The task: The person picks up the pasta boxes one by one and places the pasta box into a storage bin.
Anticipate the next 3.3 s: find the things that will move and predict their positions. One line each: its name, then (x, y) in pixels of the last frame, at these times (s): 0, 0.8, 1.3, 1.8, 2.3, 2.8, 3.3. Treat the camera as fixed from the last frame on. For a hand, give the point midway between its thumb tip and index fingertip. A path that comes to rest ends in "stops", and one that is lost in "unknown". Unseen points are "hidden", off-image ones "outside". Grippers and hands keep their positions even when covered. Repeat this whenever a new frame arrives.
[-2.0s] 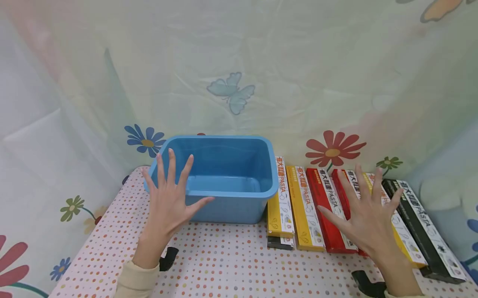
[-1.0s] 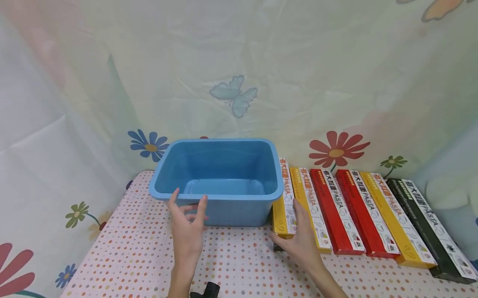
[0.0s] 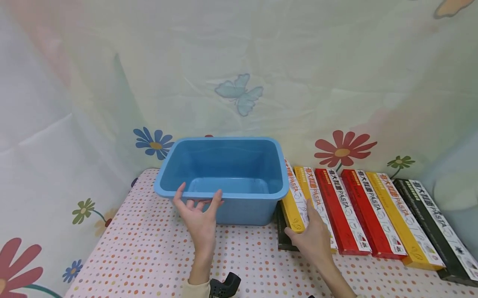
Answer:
yellow pasta box: (293, 196) (352, 200) (298, 172) (239, 176) (224, 180) stops
right hand: (309, 213) (383, 223) (338, 189) (275, 174) (252, 177) (252, 180) (254, 182)

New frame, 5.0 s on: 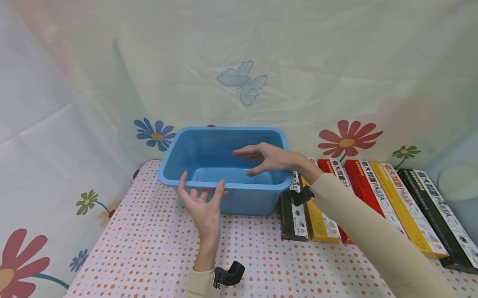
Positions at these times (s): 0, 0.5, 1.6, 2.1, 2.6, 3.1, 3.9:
black pasta box: (293, 206) (293, 206) (291, 197) (291, 197) (294, 196) (324, 195) (280, 142)
right hand: (252, 165) (307, 166) (299, 216) (301, 216) (309, 216) (350, 217) (319, 155)

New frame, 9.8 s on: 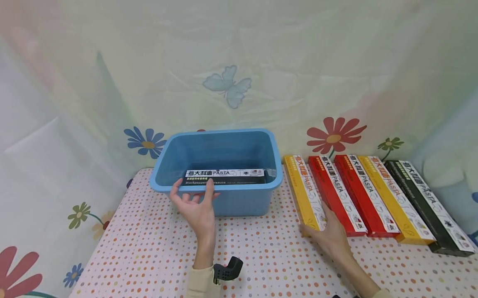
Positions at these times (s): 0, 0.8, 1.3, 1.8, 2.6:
yellow pasta box: (305, 193) (305, 193) (319, 184) (306, 149) (220, 157)
right hand: (323, 212) (327, 216) (344, 208) (336, 175) (257, 156)

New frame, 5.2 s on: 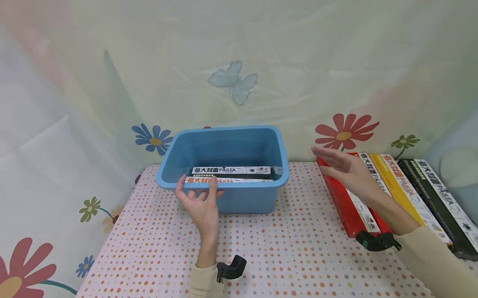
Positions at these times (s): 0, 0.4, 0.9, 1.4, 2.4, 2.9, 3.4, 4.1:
red pasta box: (347, 199) (347, 199) (343, 193) (342, 194) (339, 194) (349, 186) (315, 149) (232, 137)
right hand: (326, 159) (358, 185) (363, 199) (364, 212) (365, 213) (378, 205) (352, 170) (270, 140)

